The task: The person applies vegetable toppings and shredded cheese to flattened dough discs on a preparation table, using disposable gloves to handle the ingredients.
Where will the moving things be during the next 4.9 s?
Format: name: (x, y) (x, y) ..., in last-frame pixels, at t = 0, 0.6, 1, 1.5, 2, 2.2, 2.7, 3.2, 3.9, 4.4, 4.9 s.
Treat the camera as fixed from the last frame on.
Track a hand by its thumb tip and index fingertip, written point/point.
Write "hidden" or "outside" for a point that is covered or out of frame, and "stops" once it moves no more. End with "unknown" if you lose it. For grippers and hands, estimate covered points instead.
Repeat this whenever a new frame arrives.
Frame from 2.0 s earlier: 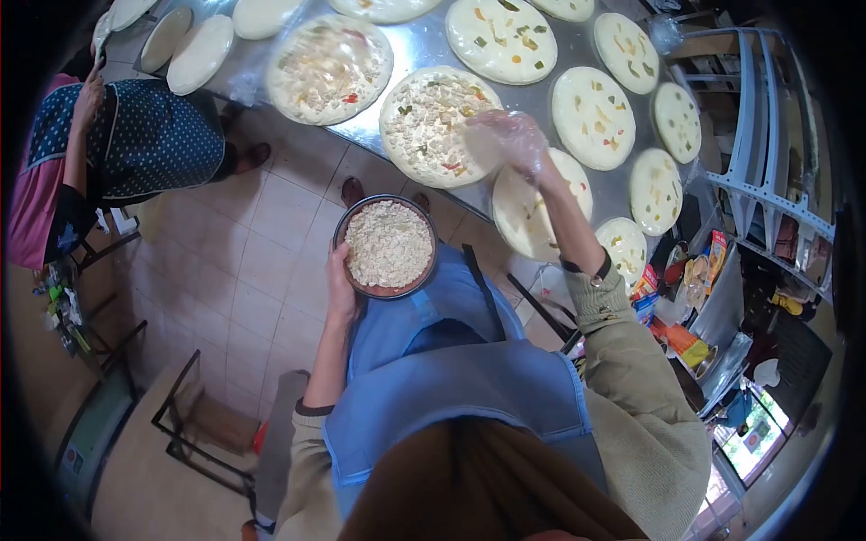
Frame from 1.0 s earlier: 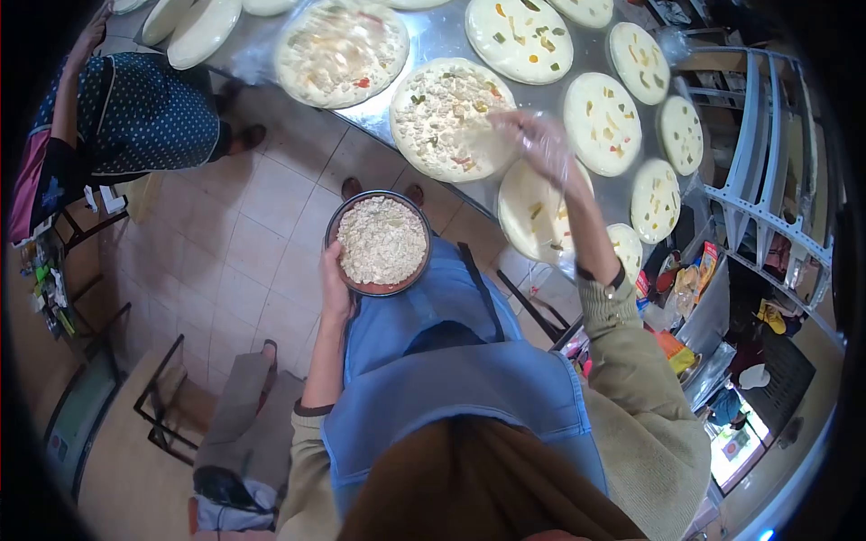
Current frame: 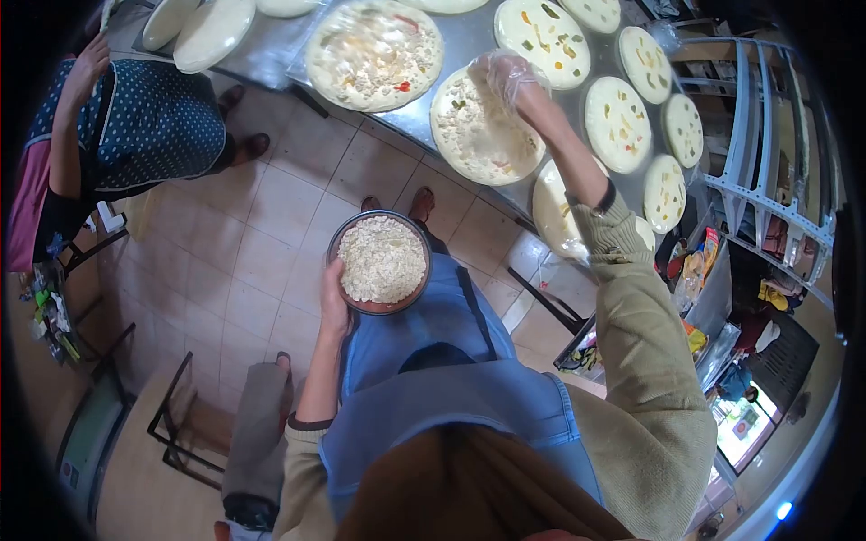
round brown bowl of shredded topping: (380, 262) (395, 227) (443, 238) (512, 256) (552, 266) (543, 267) (504, 276) (510, 285) (513, 285) (540, 293) (551, 293)
left hand: (335, 260)/(352, 247) (358, 217)/(368, 191) (404, 215)/(414, 194) (485, 231)/(491, 212) (531, 244)/(532, 225) (520, 249)/(521, 231) (472, 265)/(474, 255) (479, 274)/(483, 264) (483, 276)/(483, 262) (521, 282)/(519, 263) (530, 282)/(526, 263)
right hand: (489, 62)/(481, 64) (396, 241)/(378, 200) (449, 264)/(429, 243) (504, 271)/(497, 254) (576, 261)/(566, 254) (617, 232)/(609, 221) (610, 193)/(607, 184) (605, 207)/(601, 197) (573, 216)/(569, 210) (558, 292)/(552, 274) (559, 300)/(549, 292)

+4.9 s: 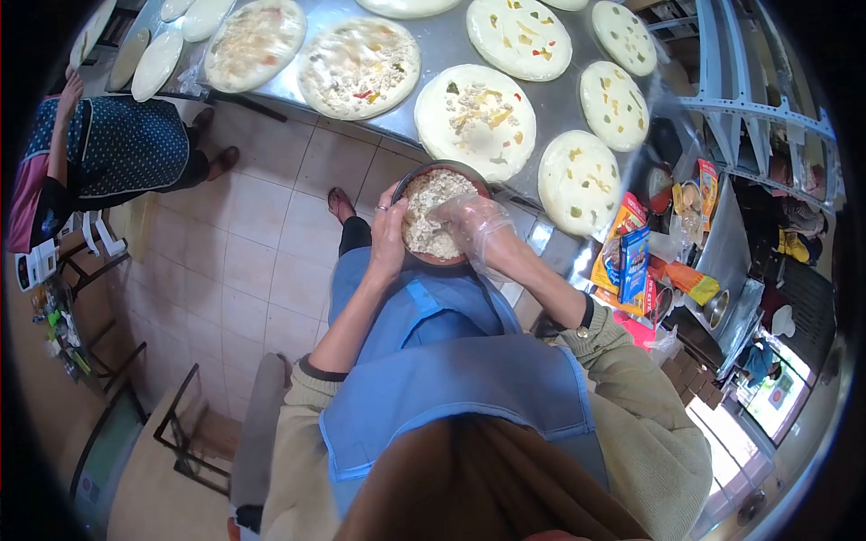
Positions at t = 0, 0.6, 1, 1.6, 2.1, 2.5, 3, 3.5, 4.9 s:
round brown bowl of shredded topping: (441, 214) (433, 219) (421, 221) (421, 220) (422, 220) (425, 217) (441, 206) (442, 203) (400, 212)
left hand: (400, 200)/(406, 185) (392, 206)/(400, 198) (382, 210)/(390, 200) (380, 207)/(390, 199) (384, 210)/(390, 197) (383, 204)/(392, 190) (400, 194)/(407, 177) (398, 190)/(405, 175) (355, 209)/(365, 196)
right hand: (455, 222)/(440, 214) (494, 132)/(490, 125) (515, 94)/(514, 88) (523, 119)/(522, 115) (513, 130)/(508, 120) (482, 146)/(472, 137) (438, 233)/(424, 217) (482, 163)/(472, 159) (456, 97)/(447, 84)

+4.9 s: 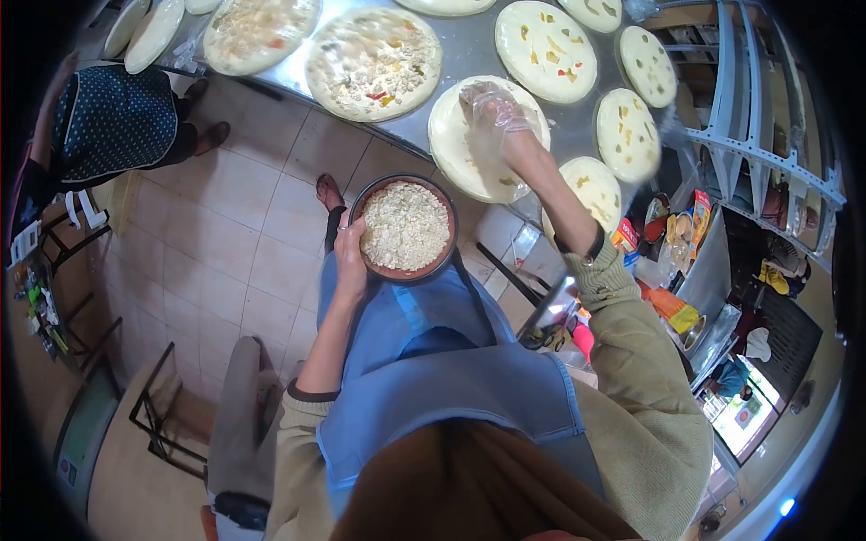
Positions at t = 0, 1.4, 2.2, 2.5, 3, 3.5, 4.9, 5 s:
round brown bowl of shredded topping: (403, 229) (419, 226) (415, 220) (422, 221) (419, 226) (423, 238) (455, 239) (454, 238)
left hand: (358, 222)/(367, 207) (377, 214)/(384, 191) (376, 210)/(381, 194) (387, 208)/(391, 193) (382, 214)/(384, 197) (389, 226)/(391, 209) (428, 218)/(433, 207) (426, 217)/(432, 205)
right hand: (477, 113)/(469, 97) (427, 231)/(416, 224) (463, 176)/(452, 151) (498, 186)/(488, 164) (462, 212)/(448, 196) (432, 259)/(431, 259) (483, 195)/(472, 178) (492, 193)/(483, 178)

